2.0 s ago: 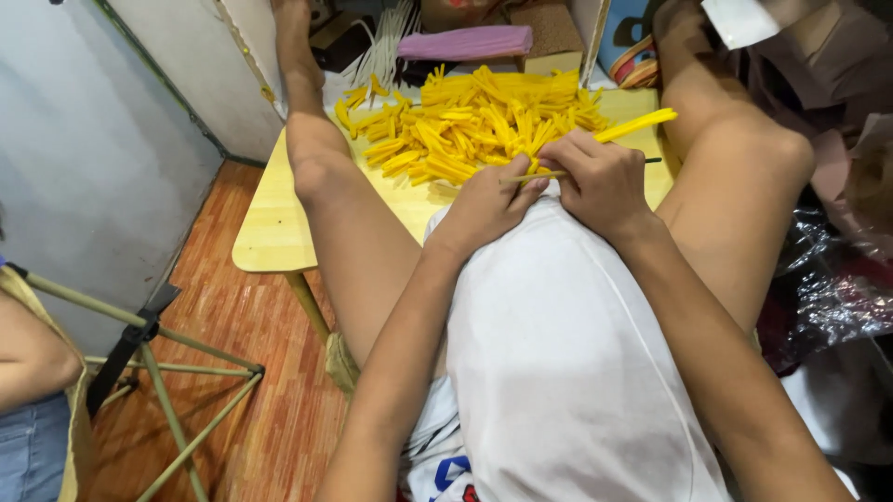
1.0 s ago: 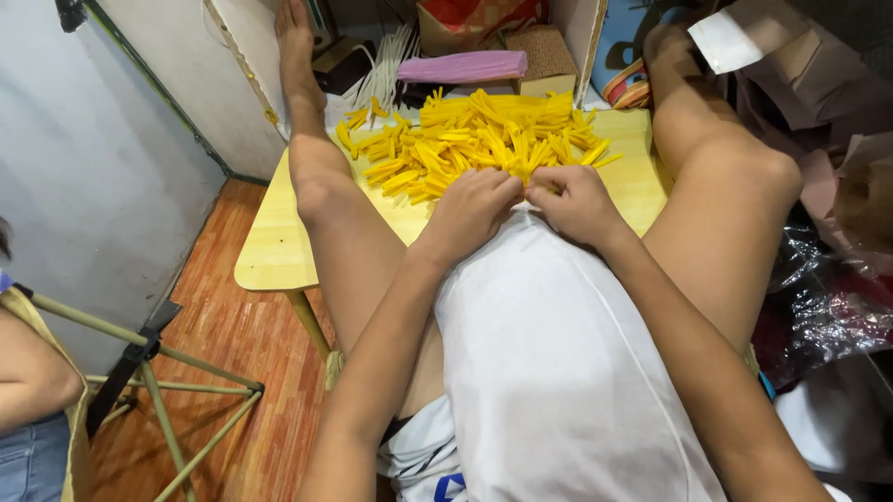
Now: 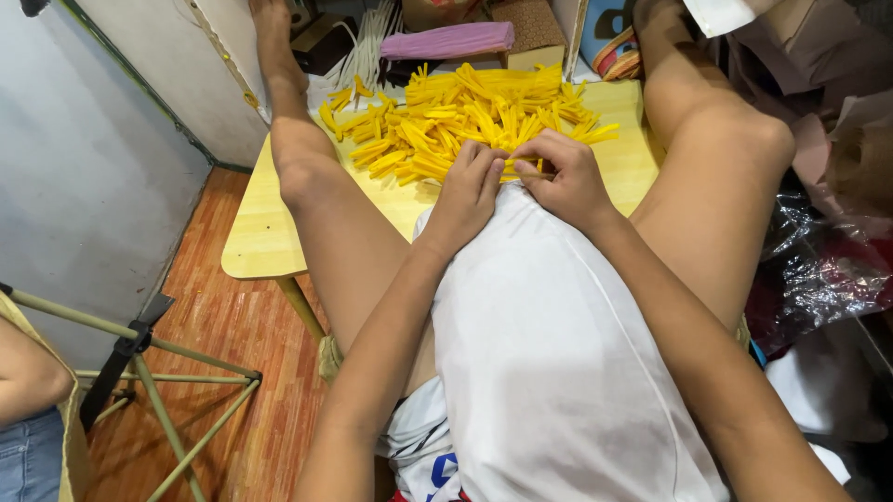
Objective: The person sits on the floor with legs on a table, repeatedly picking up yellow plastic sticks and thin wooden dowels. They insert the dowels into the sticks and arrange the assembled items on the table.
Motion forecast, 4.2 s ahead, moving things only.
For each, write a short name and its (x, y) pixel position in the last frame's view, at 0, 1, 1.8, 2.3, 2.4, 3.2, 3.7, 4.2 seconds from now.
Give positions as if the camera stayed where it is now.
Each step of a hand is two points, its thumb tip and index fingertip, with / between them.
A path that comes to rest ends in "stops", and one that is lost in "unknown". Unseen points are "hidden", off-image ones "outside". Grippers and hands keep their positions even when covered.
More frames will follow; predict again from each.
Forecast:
thin wooden dowel with green end: (536, 177) (552, 177) (547, 183) (550, 181) (550, 180) (551, 130) (546, 137) (566, 45)
bunch of yellow pipe cleaner sticks: (530, 162) (512, 160) (512, 163) (509, 164) (510, 164) (567, 94) (542, 84) (590, 49)
left hand: (502, 162)/(507, 161) (502, 173)/(499, 168) (498, 168)/(512, 155) (502, 166)/(482, 167) (502, 170)/(486, 169) (534, 118)/(536, 82) (527, 93)/(535, 102) (560, 57)/(582, 49)
right hand: (513, 164)/(512, 160) (529, 152)/(518, 149) (523, 156)/(530, 158) (524, 158)/(532, 160) (524, 160)/(532, 160) (548, 136)/(559, 130) (588, 89)/(624, 36) (694, 86)/(674, 98)

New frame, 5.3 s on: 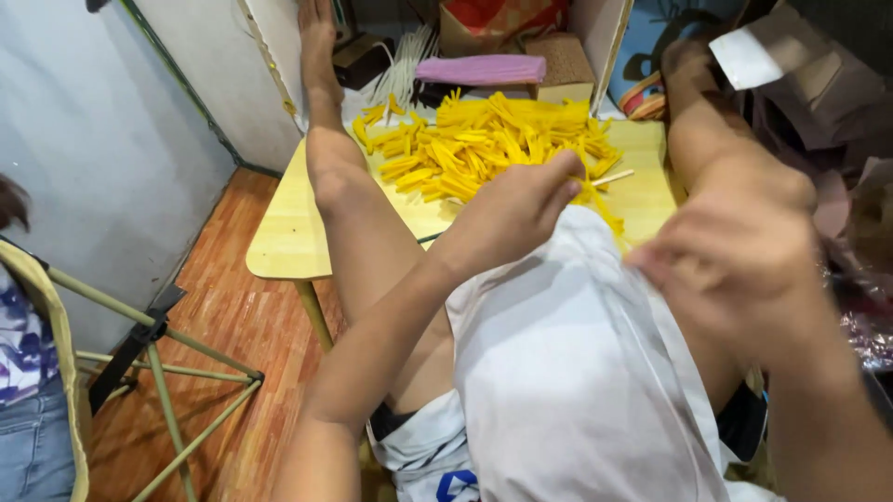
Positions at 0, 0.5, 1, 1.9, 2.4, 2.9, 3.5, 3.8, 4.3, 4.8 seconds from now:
thin wooden dowel with green end: (589, 184) (555, 233) (521, 282) (563, 309) (549, 257) (657, 321) (608, 199) (614, 214) (606, 182) (583, 193)
bunch of yellow pipe cleaner sticks: (592, 195) (584, 216) (591, 302) (613, 334) (623, 223) (673, 322) (633, 161) (635, 105) (588, 132) (565, 141)
left hand: (573, 197)/(578, 197) (572, 221)/(580, 220) (573, 281)/(587, 282) (595, 322)/(607, 322) (600, 236)/(607, 224) (663, 324)/(669, 365) (638, 179)/(648, 183) (627, 134)/(665, 122) (582, 150)/(632, 162) (563, 168)/(602, 174)
right hand: (623, 250)/(646, 257) (606, 277)/(611, 276) (617, 263)/(628, 262) (643, 325)/(634, 327) (639, 218)/(640, 235) (706, 345)/(679, 314) (590, 265)/(580, 250) (618, 257)/(590, 263) (654, 255)/(617, 265) (624, 271)/(598, 288)

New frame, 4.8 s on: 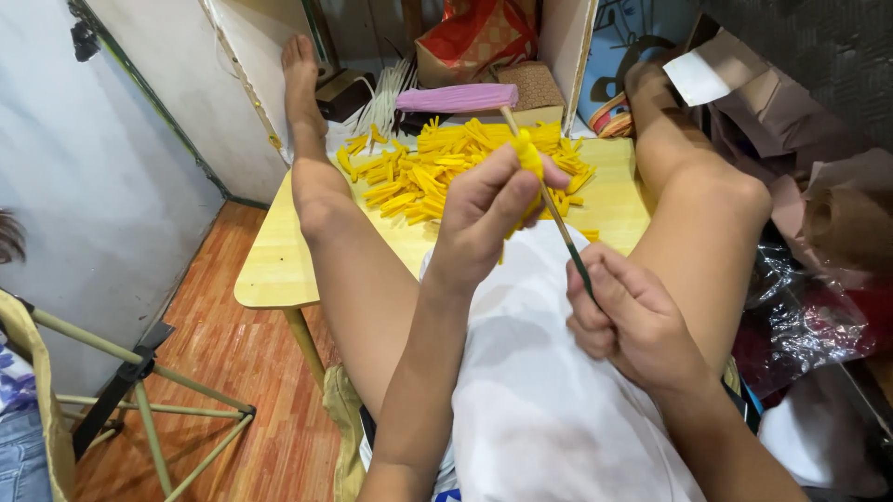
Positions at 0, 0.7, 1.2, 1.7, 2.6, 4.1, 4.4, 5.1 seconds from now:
thin wooden dowel with green end: (550, 204) (550, 171) (544, 181) (560, 181) (559, 178) (598, 240) (527, 188) (496, 207)
bunch of yellow pipe cleaner sticks: (527, 158) (505, 142) (516, 161) (549, 164) (533, 169) (630, 234) (548, 198) (546, 203)
left hand: (527, 182)/(564, 186) (525, 151)/(524, 128) (520, 175)/(532, 139) (543, 180)/(542, 160) (547, 176)/(543, 171) (604, 247)/(618, 231) (530, 193)/(541, 178) (524, 201)/(546, 191)
right hand: (596, 273)/(574, 291) (583, 255)/(556, 260) (579, 253)/(555, 263) (587, 251)/(563, 269) (594, 244)/(569, 250) (604, 136)/(596, 143) (596, 271)/(588, 263) (629, 211)/(624, 208)

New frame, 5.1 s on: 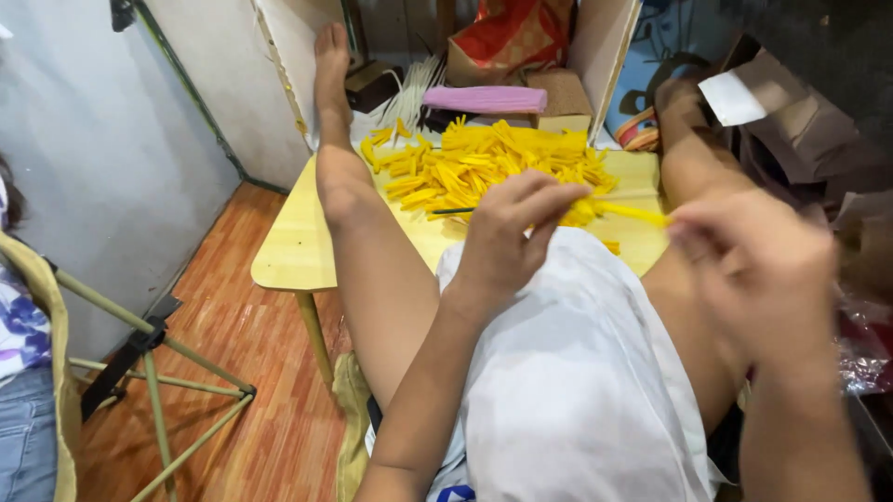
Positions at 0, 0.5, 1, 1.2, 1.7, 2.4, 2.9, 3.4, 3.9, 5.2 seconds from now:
thin wooden dowel with green end: (537, 209) (528, 202) (548, 212) (531, 218) (540, 228) (557, 236) (579, 251) (551, 259) (612, 282) (539, 220)
bunch of yellow pipe cleaner sticks: (589, 209) (584, 216) (588, 220) (606, 237) (607, 238) (610, 224) (612, 237) (621, 258) (630, 278) (530, 146)
left hand: (567, 206)/(591, 197) (551, 207)/(582, 198) (564, 216)/(598, 209) (568, 228)/(610, 226) (562, 242)/(606, 225) (580, 239)/(603, 224) (595, 251)/(605, 232) (587, 275)/(621, 257) (626, 289)/(642, 279) (553, 158)/(550, 147)
right hand: (675, 225)/(669, 222) (604, 252)/(610, 251) (590, 257)/(591, 259) (653, 222)/(658, 223) (638, 233)/(640, 244) (629, 231)/(629, 245) (646, 271)/(659, 262) (657, 257)/(670, 274) (690, 294)/(669, 282) (532, 247)/(540, 277)

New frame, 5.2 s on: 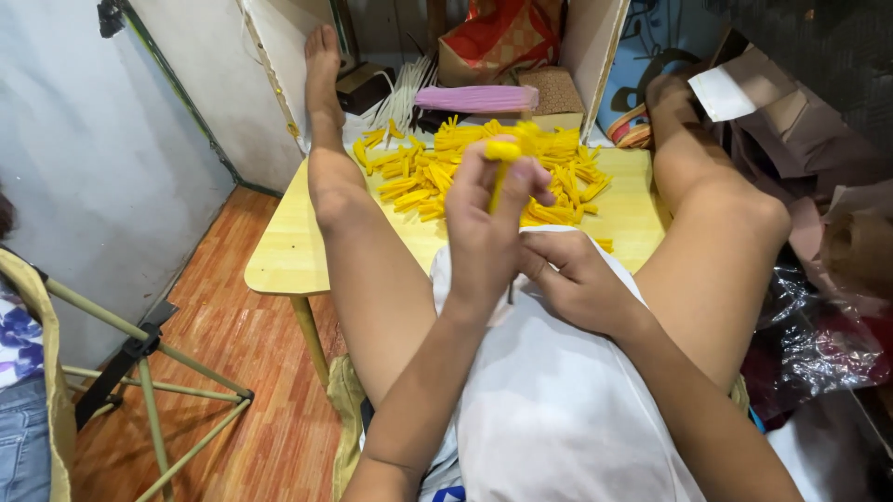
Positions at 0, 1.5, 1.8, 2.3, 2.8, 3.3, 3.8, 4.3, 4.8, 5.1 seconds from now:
thin wooden dowel with green end: (519, 223) (599, 178) (565, 199) (562, 167) (575, 152) (539, 173) (515, 186) (515, 194) (500, 199) (511, 195)
second bunch of yellow pipe cleaner sticks: hidden hidden (514, 185) (521, 187) (509, 196) (476, 176) (470, 172) (465, 171) (438, 175) (425, 167)
left hand: (530, 163)/(528, 152) (476, 222)/(473, 212) (494, 210)/(492, 191) (479, 168)/(486, 173) (453, 164)/(465, 169) (473, 162)/(485, 162) (464, 155)/(472, 159) (474, 159)/(488, 166) (400, 155)/(424, 152) (401, 148)/(416, 136)
right hand: (514, 249)/(522, 279) (579, 167)/(584, 167) (542, 197)/(550, 193) (561, 180)/(567, 191) (576, 173)/(582, 189) (549, 182)/(553, 180) (532, 200)/(537, 208) (525, 209)/(535, 218) (523, 216)/(537, 226) (526, 208)/(531, 212)

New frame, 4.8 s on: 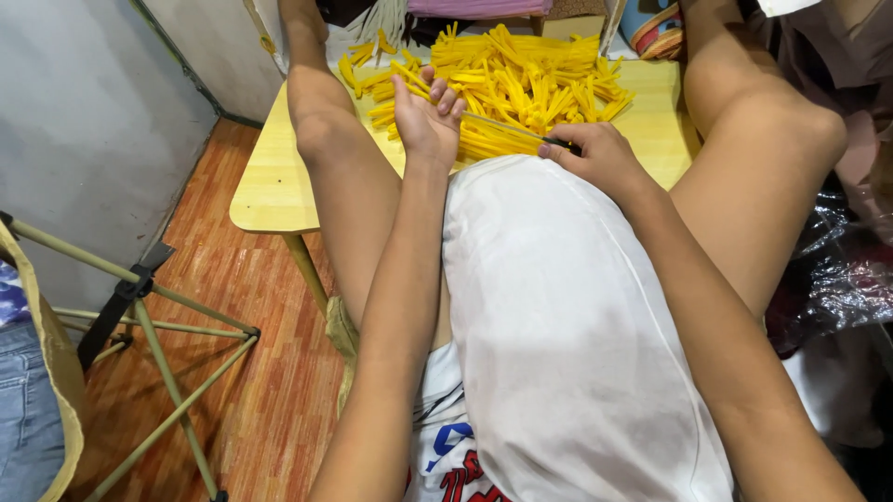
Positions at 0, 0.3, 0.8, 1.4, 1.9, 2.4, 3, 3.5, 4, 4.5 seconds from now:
thin wooden dowel with green end: (516, 131) (529, 125) (596, 121) (571, 128) (537, 137) (559, 140) (553, 143) (539, 124) (524, 135) (535, 133)
second bunch of yellow pipe cleaner sticks: (444, 103) (429, 93) (553, 110) (550, 112) (546, 121) (547, 120) (546, 124) (447, 71) (387, 104) (476, 102)
left hand: (399, 78)/(427, 74) (400, 69)/(416, 54) (553, 117)/(550, 131) (551, 118)/(548, 131) (543, 118)/(540, 135) (546, 113)/(547, 131) (545, 120)/(544, 137) (415, 37)/(425, 41) (301, 74)/(306, 71) (469, 68)/(481, 88)
right hand: (542, 150)/(557, 162) (546, 141)/(551, 145) (576, 100)/(585, 95) (553, 114)/(559, 111) (547, 121)/(551, 121) (552, 115)/(554, 117) (551, 122)/(551, 119) (525, 138)/(538, 156) (536, 137)/(542, 139) (546, 126)/(547, 135)

